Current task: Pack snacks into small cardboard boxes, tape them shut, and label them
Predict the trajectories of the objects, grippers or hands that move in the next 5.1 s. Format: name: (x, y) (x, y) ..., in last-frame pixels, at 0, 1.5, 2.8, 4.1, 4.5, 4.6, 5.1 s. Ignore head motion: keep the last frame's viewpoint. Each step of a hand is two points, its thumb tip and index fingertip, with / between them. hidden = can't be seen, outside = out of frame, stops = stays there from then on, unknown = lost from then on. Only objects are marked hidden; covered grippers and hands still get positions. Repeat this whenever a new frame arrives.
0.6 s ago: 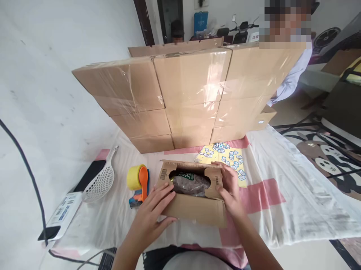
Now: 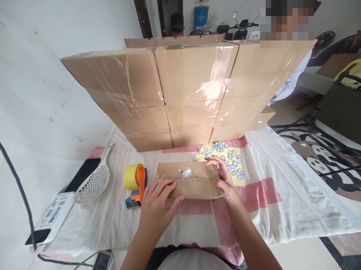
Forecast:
left hand: (180, 193)/(176, 187) (184, 193)/(186, 178) (185, 192)/(185, 178) (235, 171)/(233, 169) unknown
right hand: (213, 179)/(212, 158) (243, 166)/(237, 161) (238, 164)/(233, 162) (239, 169)/(237, 170) (246, 165)/(244, 166) (244, 165)/(241, 164) (239, 168)/(235, 163)

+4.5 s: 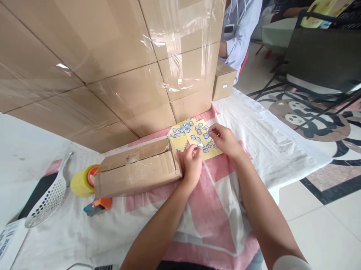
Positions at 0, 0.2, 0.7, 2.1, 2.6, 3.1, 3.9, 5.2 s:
small brown cardboard box: (139, 168) (139, 168) (139, 168) (137, 169) (136, 169) (136, 170) (150, 167) (141, 173)
right hand: (209, 133)/(208, 134) (208, 133)/(205, 134) (203, 138)/(198, 134) (178, 169)/(170, 146) (177, 172)/(171, 149) (177, 168)/(171, 149) (176, 159)/(169, 148) (171, 204)/(163, 191)

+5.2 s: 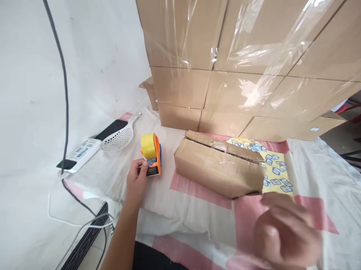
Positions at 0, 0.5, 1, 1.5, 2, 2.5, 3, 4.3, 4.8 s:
orange tape dispenser with yellow tape roll: (151, 154) (141, 174) (141, 177) (135, 169) (143, 162) (144, 161) (144, 162) stops
left hand: (146, 162)/(148, 165) (132, 180)/(135, 186) (138, 186)/(142, 187) (139, 181)/(139, 182) (138, 168)/(139, 171) (144, 172)/(141, 177) (146, 183)/(142, 184) (145, 212)/(143, 214) (146, 219)/(145, 223)
right hand: (255, 219)/(270, 202) (157, 160)/(155, 159) (137, 151)/(135, 170) (134, 143)/(127, 162) (146, 141)/(144, 156) (147, 140)/(148, 154) (146, 141)/(149, 153) stops

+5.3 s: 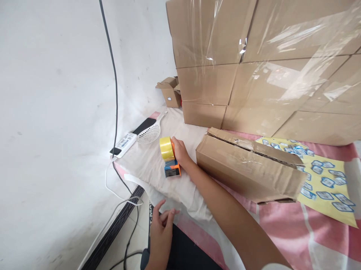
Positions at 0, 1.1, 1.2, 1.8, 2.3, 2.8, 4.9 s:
orange tape dispenser with yellow tape roll: (169, 156) (169, 157) (169, 157) (173, 151) (165, 162) (153, 175) hidden
strip of clear tape: (171, 194) hidden hidden (170, 177) (166, 184) (154, 203) (163, 200)
left hand: (173, 209)/(168, 203) (156, 148)/(160, 150) (161, 168)/(161, 173) (174, 183)/(168, 186) (169, 186)/(171, 186) (154, 207)/(160, 208) (159, 202)/(163, 202)

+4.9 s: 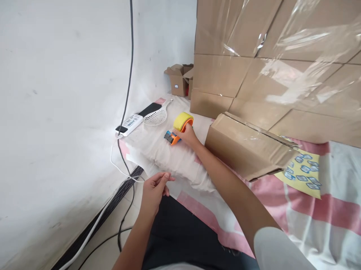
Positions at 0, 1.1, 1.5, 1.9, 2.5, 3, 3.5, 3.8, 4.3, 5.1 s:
small brown cardboard box: (249, 147) (249, 147) (249, 147) (250, 140) (244, 141) (252, 138) (247, 137) (245, 138) (247, 138) (253, 138)
strip of clear tape: (172, 171) (247, 193) (277, 142) (256, 125) (252, 131) (255, 134) stops
left hand: (169, 172)/(170, 174) (234, 190)/(238, 188) (187, 153)/(185, 157) (242, 153)/(252, 144) (246, 158)/(257, 149) (252, 157)/(260, 148) (242, 158)/(251, 152) (240, 158)/(247, 153) (241, 157)/(249, 154) (259, 168)/(258, 159)

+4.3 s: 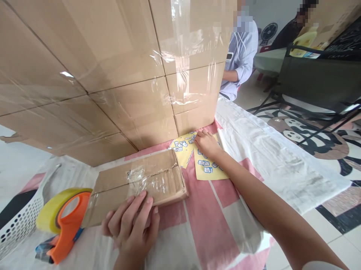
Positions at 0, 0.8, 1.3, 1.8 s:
small blue-and-white label sticker: hidden (199, 138) (198, 145) (200, 169)
left hand: (152, 204)/(151, 200) (165, 214)/(159, 204) (227, 188)/(221, 190) (207, 168)/(202, 173)
right hand: (196, 139)/(196, 143) (205, 139)/(197, 138) (203, 149)/(192, 146) (204, 175)/(197, 175)

